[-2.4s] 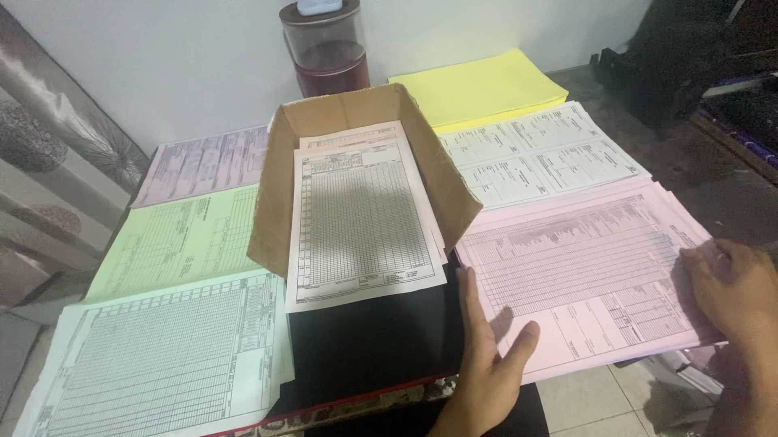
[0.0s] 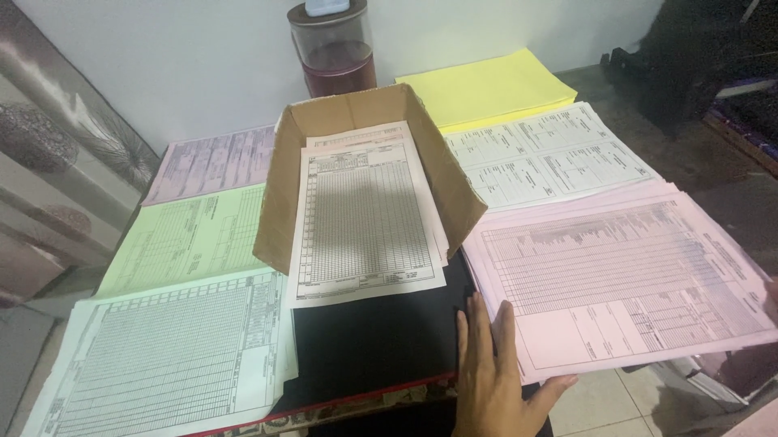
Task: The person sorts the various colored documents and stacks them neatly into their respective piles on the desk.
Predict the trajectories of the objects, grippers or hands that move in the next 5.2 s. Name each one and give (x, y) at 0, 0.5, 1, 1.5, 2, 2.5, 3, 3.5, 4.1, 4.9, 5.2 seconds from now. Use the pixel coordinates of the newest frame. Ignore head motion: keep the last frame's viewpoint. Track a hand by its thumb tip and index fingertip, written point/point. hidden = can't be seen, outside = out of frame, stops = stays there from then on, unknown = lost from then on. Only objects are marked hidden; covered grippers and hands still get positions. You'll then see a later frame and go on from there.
pink form with ruled grid and signature boxes: (617, 284) (593, 291) stops
white form with dense grid: (367, 221) (367, 221) (367, 221) (363, 221) (361, 221) (358, 220) (489, 119) (571, 138) (563, 154) (552, 152) (552, 152)
left hand: (574, 379)/(504, 304) (581, 381)/(499, 304) (452, 312)/(438, 286) (372, 288)/(377, 253) (363, 278)/(372, 246) (352, 278)/(352, 245) (401, 289)/(386, 260) (384, 283)/(389, 267) (384, 283)/(390, 267) (382, 284)/(388, 266) (370, 278)/(378, 261)

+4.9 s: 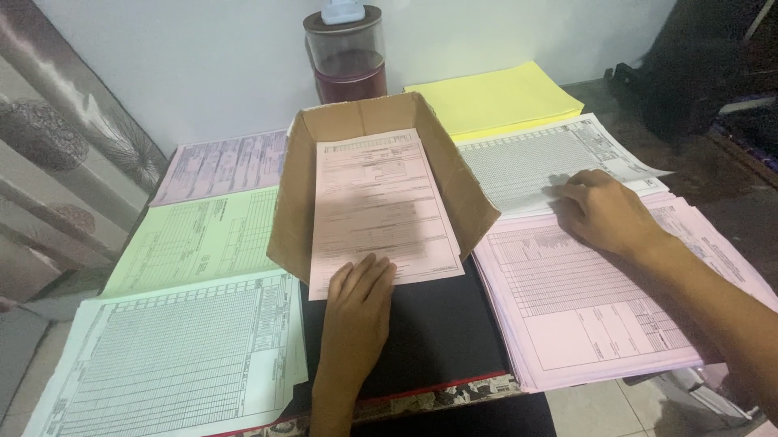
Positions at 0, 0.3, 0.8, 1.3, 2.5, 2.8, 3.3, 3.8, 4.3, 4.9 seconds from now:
pink form with dense text rows: (381, 209) (378, 211) (393, 216) (433, 207) (619, 279) stops
white form with grid and text block: hidden hidden (356, 170) (356, 170) (356, 170) (356, 170) (406, 200) (399, 207) (408, 211) (413, 217)
left hand: (387, 288)/(393, 270) (375, 281)/(384, 265) (353, 292)/(357, 270) (374, 289)/(382, 268) (398, 293)/(398, 279) (398, 295)/(398, 279) (382, 280)/(375, 242) (364, 283)/(376, 265) (382, 280)/(380, 269) (369, 274)/(369, 269)
right hand: (561, 208)/(548, 190) (582, 207)/(555, 180) (468, 216)/(441, 181) (486, 220)/(473, 212) (667, 342)/(652, 326) (652, 347)/(638, 331) (609, 374)/(618, 338) (610, 380)/(623, 331) stops

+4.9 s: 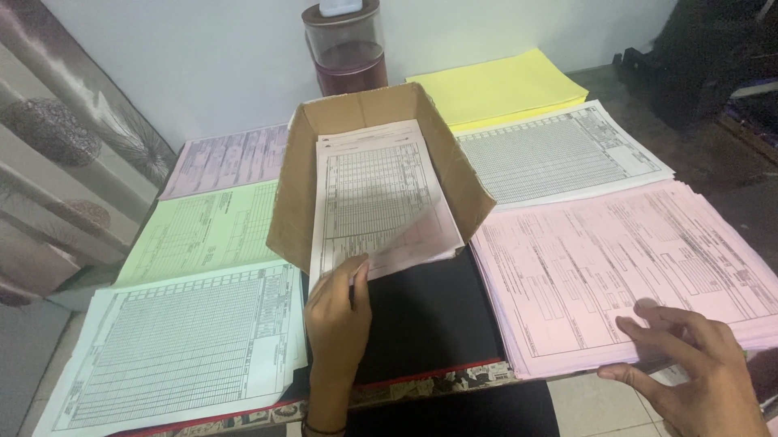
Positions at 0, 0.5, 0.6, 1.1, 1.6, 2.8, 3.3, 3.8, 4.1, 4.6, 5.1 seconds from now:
white form with grid and text block: (378, 212) (375, 211) (373, 207) (393, 203) (436, 187) (555, 166) (549, 160) (551, 157) (546, 147) stops
pink form with two tables: hidden (438, 246) (438, 246) (438, 246) (438, 246) (438, 246) (438, 246) (370, 214) (367, 218) (395, 226) (639, 211)
left hand: (364, 268)/(364, 264) (364, 280)/(384, 263) (352, 282)/(382, 261) (352, 279)/(372, 270) (381, 284)/(380, 263) (379, 288)/(386, 268) (380, 289)/(386, 268) (366, 287)/(376, 266) (352, 281)/(354, 267) (347, 289)/(361, 273) (381, 287)/(376, 257)
right hand: (609, 376)/(624, 324) (607, 379)/(622, 326) (602, 369)/(620, 306) (473, 217)/(448, 174) (520, 134)/(490, 130) (569, 219)/(580, 209) (550, 204)/(546, 189) (535, 211)/(528, 194) (506, 200)/(487, 182) (466, 197)/(441, 190) (725, 290)/(713, 265)

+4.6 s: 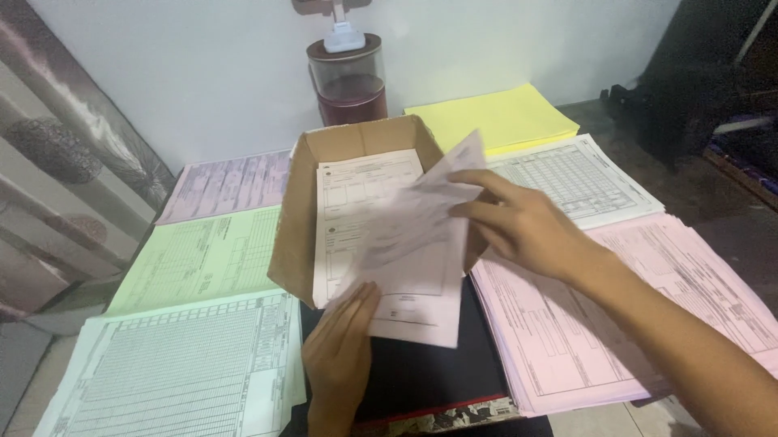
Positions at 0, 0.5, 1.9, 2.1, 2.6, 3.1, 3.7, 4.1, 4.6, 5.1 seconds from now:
pink form with two tables: (413, 249) (642, 237) (639, 296) (591, 309) stops
white form with two tables: (359, 200) (359, 200) (388, 221) (388, 226) (381, 231) (391, 240) (582, 135) (556, 179) (554, 181) (573, 174)
left hand: (362, 311)/(376, 294) (391, 309)/(387, 279) (365, 305)/(384, 283) (378, 302)/(386, 290) (384, 295)/(389, 269) (354, 296)/(364, 269) (386, 298)/(391, 273) (380, 303)/(393, 275) (375, 301)/(389, 280) (362, 304)/(370, 284)
right hand: (477, 221)/(453, 214) (725, 313)/(712, 288) (703, 404)/(651, 347) (697, 403)/(651, 347) (657, 367)/(617, 317) (456, 212)/(415, 191) (620, 176)/(601, 151) (577, 211)/(557, 194) (561, 231)/(550, 198) (497, 221)/(460, 183)

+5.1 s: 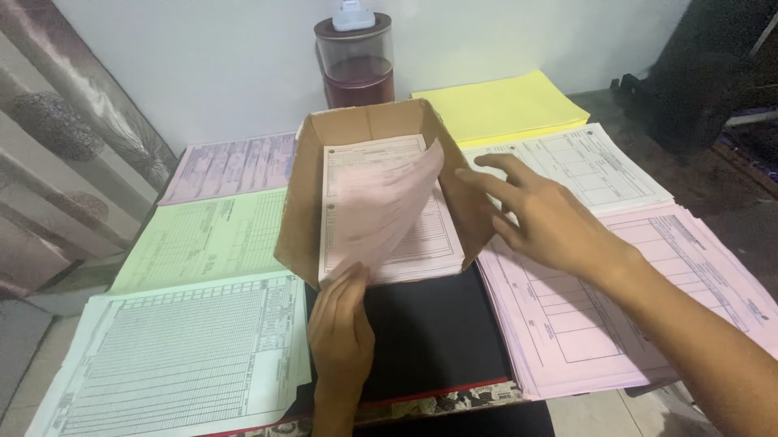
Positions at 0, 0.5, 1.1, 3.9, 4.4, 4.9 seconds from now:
pink form with lined sections: (383, 212) (409, 224) (642, 240) (600, 313) stops
white form with two tables and round logos: (425, 243) (425, 243) (425, 243) (425, 243) (347, 202) (345, 228)
left hand: (355, 296)/(364, 276) (368, 297)/(383, 285) (396, 296)/(393, 271) (362, 279)/(370, 259) (356, 273)/(362, 268) (352, 284)/(354, 273)
right hand: (497, 214)/(460, 174) (479, 215)/(444, 168) (718, 319)/(711, 281) unknown

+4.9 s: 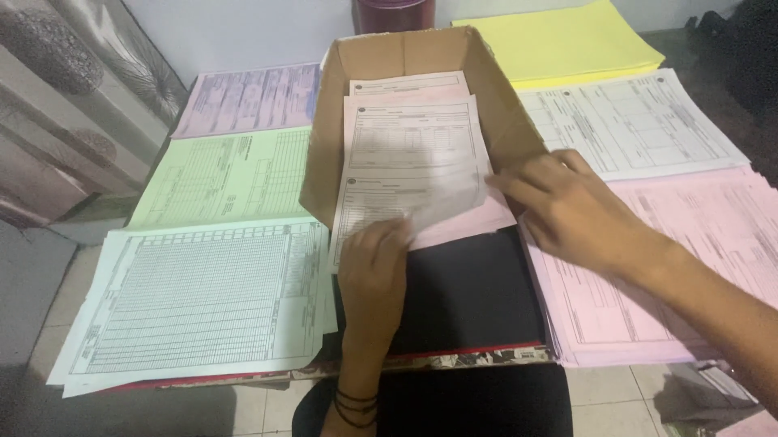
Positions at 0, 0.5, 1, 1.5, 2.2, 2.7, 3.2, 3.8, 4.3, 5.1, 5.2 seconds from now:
white form with two tables and round logos: (407, 176) (474, 188) (729, 86) (656, 133) (725, 137) stops
pink form with faint print: (480, 218) (480, 218) (480, 218) (480, 218) (446, 183) (552, 180) (743, 256) (714, 271) (705, 274) stops
white form with two tables and round logos: (407, 83) (407, 83) (407, 83) (407, 83) (407, 83) (407, 83) (407, 83) (407, 83) (443, 162) (440, 171) (440, 173)
left hand: (402, 237)/(407, 225) (419, 259)/(430, 245) (457, 267)/(457, 240) (440, 257)/(453, 240) (428, 251)/(441, 225) (451, 261)/(470, 240) (455, 260)/(456, 234) (440, 259)/(457, 239) (436, 251)/(456, 229) (457, 247)/(451, 237) (455, 246)/(453, 244)
right hand: (527, 210)/(486, 179) (532, 142)/(504, 120) (743, 140)/(732, 135) (663, 169)/(651, 162) (644, 172)/(609, 126) (631, 195)/(605, 169) outside (762, 358)/(748, 320) (773, 390)/(740, 324) (765, 363)/(739, 323) (761, 367)/(739, 320)

